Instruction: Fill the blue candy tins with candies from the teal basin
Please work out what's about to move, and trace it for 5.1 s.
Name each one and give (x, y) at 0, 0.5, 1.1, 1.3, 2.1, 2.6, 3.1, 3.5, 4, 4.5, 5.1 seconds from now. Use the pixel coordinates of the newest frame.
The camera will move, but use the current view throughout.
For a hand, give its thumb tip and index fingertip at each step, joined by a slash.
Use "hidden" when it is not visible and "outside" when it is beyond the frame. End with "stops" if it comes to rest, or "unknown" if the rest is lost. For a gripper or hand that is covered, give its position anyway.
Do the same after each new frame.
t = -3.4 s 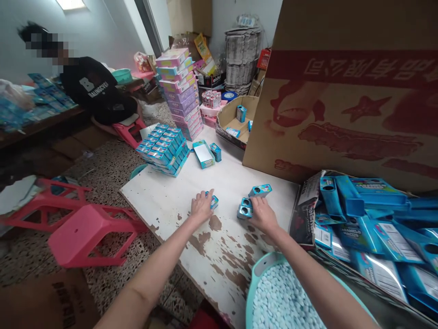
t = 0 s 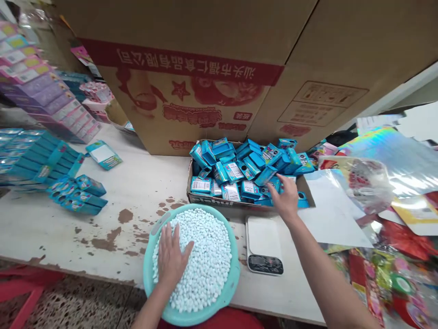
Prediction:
blue candy tin: hidden (263, 162) (247, 239) (230, 255) (217, 246) (213, 253) (215, 258) (212, 262) (219, 257) (229, 245) (214, 257)
left hand: (189, 241)/(177, 224) (198, 234)/(197, 229) (186, 233)/(186, 238) (184, 236)/(184, 240) (186, 230)/(188, 236) (192, 232)/(191, 235) (194, 237)/(190, 237) (191, 245)/(190, 244) (189, 239)/(190, 238) (201, 242)/(198, 242) (190, 237)/(190, 244)
right hand: (268, 182)/(274, 174) (260, 158)/(264, 156) (249, 243)/(242, 228) (230, 250)/(222, 240) (213, 255)/(215, 238) (207, 263)/(209, 247) (207, 269)/(209, 248) (200, 275)/(206, 250) (218, 267)/(220, 247) (226, 255)/(229, 239) (210, 267)/(211, 251)

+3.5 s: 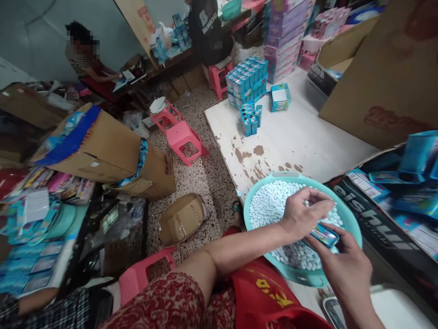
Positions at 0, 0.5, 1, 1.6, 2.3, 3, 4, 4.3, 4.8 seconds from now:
blue candy tin: (322, 237) (334, 243) (357, 253) (326, 235) (333, 238) (337, 237) (421, 304) outside outside
left hand: (337, 204)/(328, 203) (311, 201)/(308, 201) (310, 215)/(306, 213) (344, 198)/(330, 202) (367, 200)/(346, 200) (381, 198)/(356, 200) (335, 210)/(325, 204) (309, 229)/(317, 212) (306, 209)/(310, 202)
right hand: (308, 228)/(320, 225) (335, 247)/(348, 241) (354, 254)/(369, 251) (325, 237)/(338, 232) (336, 238)/(350, 234) (344, 238)/(359, 235) outside outside outside

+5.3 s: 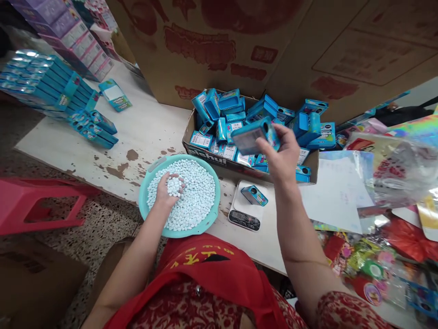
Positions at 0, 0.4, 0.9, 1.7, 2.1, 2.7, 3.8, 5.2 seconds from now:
blue candy tin: (255, 137) (194, 194) (189, 195) (192, 195) (190, 198) (189, 195) (206, 192) (192, 199)
left hand: (170, 172)/(175, 176) (164, 166)/(167, 174) (170, 168)/(170, 175) (174, 169)/(173, 176) (173, 169)/(173, 175) (178, 170)/(178, 175) (189, 179)/(187, 183) (174, 168)/(175, 180)
right hand: (258, 139)/(268, 129) (190, 198)/(197, 189) (184, 201)/(189, 190) (184, 201)/(191, 191) (181, 201)/(186, 191) (180, 200)/(185, 190) (203, 196)/(208, 187) (184, 201)/(189, 191)

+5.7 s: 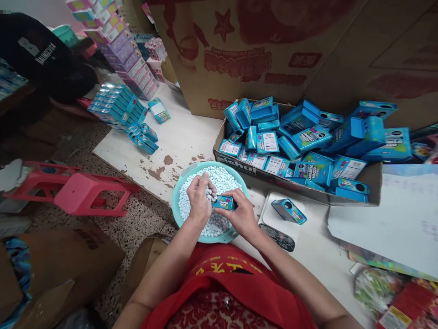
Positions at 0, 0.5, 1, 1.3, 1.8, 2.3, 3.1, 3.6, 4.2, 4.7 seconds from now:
blue candy tin: (289, 211) (289, 211) (289, 211) (289, 211) (292, 208) (236, 206) (237, 203) (239, 200) (294, 215) (295, 214)
blue candy tin: (223, 203) (233, 208) (344, 261) (333, 264) stops
left hand: (208, 173)/(208, 186) (201, 173)/(204, 182) (213, 178)/(216, 183) (212, 178)/(214, 185) (213, 183)/(212, 191) (222, 170)/(222, 190) (225, 168)/(227, 187) (221, 166)/(225, 183) (222, 189)/(222, 186) (232, 185)/(232, 184)
right hand: (214, 207)/(220, 197) (229, 216)/(235, 202) (346, 259)/(364, 268) (330, 258)/(349, 266) (289, 207)/(298, 205) (231, 210)/(237, 200) (233, 206)/(238, 197) (236, 204)/(242, 196) (291, 216)/(300, 211) (346, 250)/(355, 246)

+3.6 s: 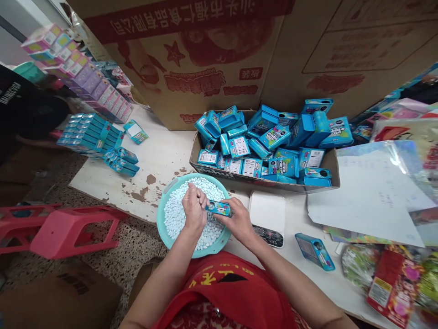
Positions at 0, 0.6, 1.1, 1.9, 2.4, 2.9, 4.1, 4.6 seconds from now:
blue candy tin: (218, 208) (273, 212) (273, 210) (274, 210) (243, 220) (238, 216) (230, 206) (175, 169)
left hand: (191, 181)/(199, 196) (203, 200)/(202, 197) (211, 194)/(212, 194) (274, 217)/(280, 208) (224, 192)/(232, 200) (211, 197)/(212, 196) (204, 204)/(206, 198) (175, 174)/(166, 167)
right hand: (215, 213)/(220, 204) (270, 214)/(278, 207) (319, 236)/(327, 230) (294, 238)/(321, 229) (242, 225)/(248, 217) (237, 220)/(243, 213) (230, 214)/(232, 202) (276, 224)/(296, 210)

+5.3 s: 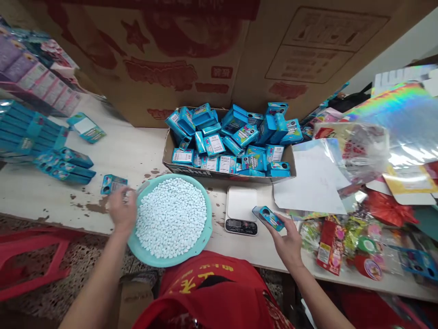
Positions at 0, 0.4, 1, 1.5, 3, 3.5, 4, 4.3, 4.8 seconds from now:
blue candy tin: (268, 218) (213, 206) (180, 222) (181, 220) (223, 219) stops
blue candy tin: hidden hidden hidden hidden (229, 146) (200, 207) (180, 224) (176, 228) (175, 228)
left hand: (134, 191)/(130, 187) (180, 205)/(176, 212) (157, 194)/(160, 206) (150, 189)/(154, 200) (159, 202)/(166, 201) (158, 203)/(162, 208) (145, 206)/(150, 210) (142, 210)/(149, 213) (137, 208)/(146, 212)
right hand: (269, 223)/(274, 215) (213, 209)/(218, 197) (178, 226)/(178, 215) (181, 224)/(181, 212) (224, 149)/(233, 143) (191, 207)/(201, 194) (168, 233)/(178, 216) (164, 239)/(177, 219) (162, 237)/(176, 217)

